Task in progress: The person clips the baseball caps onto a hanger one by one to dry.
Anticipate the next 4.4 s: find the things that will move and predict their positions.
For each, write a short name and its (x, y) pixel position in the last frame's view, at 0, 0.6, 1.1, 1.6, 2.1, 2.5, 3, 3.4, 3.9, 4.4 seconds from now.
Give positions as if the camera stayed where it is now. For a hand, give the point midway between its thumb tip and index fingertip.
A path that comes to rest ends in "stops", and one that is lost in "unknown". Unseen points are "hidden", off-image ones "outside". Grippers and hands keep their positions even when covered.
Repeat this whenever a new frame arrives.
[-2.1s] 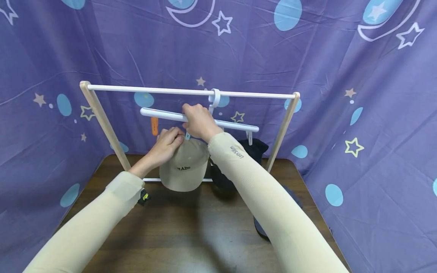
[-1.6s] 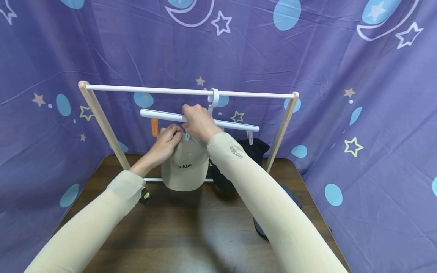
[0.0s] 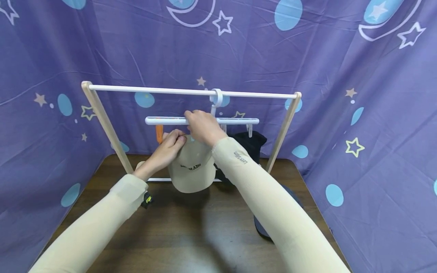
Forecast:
navy Colorado baseball cap: (272, 215) (272, 215) (272, 215) (272, 215) (272, 215) (272, 215) (272, 215) (272, 215) (272, 215) (267, 207)
left hand: (181, 137) (180, 139) (177, 139) (171, 142) (160, 145) (154, 159) (163, 180) (179, 187) (194, 198) (212, 197)
right hand: (184, 124) (183, 123) (186, 121) (204, 132) (230, 144) (244, 152) (258, 161) (269, 169) (277, 177) (281, 182)

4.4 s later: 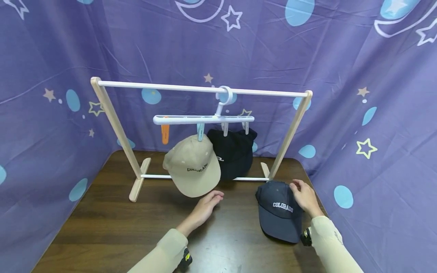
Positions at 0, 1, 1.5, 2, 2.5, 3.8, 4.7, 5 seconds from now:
navy Colorado baseball cap: (279, 210) (277, 214) (275, 219) (266, 220) (254, 220) (234, 220) (213, 220) (204, 218)
left hand: (217, 196) (232, 196) (233, 194) (233, 191) (234, 186) (230, 191) (214, 192) (205, 190)
right hand: (287, 182) (285, 187) (283, 192) (273, 189) (262, 187) (244, 190) (230, 193) (222, 193)

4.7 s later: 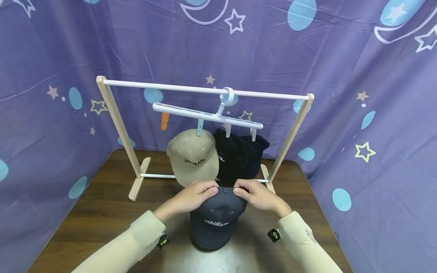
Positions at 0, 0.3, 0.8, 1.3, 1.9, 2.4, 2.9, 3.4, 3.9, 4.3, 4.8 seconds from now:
navy Colorado baseball cap: (216, 217) (208, 215) (203, 212) (188, 206) (176, 192) (170, 187) (167, 180) (160, 170) (155, 164) stops
left hand: (215, 192) (206, 190) (193, 186) (176, 178) (160, 165) (154, 157) (150, 150) (144, 137) (142, 132) stops
right hand: (230, 193) (222, 193) (215, 192) (202, 186) (186, 173) (180, 163) (173, 156) (167, 147) (164, 138) (172, 105) (169, 103)

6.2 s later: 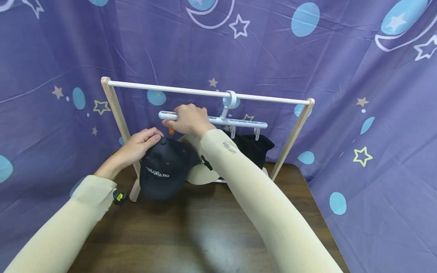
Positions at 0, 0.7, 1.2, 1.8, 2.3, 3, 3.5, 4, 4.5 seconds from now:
navy Colorado baseball cap: (165, 168) (169, 167) (171, 166) (177, 166) stops
right hand: (163, 118) (164, 119) (167, 125) (166, 124) (169, 128) (169, 131) (171, 128) (177, 125) (195, 133)

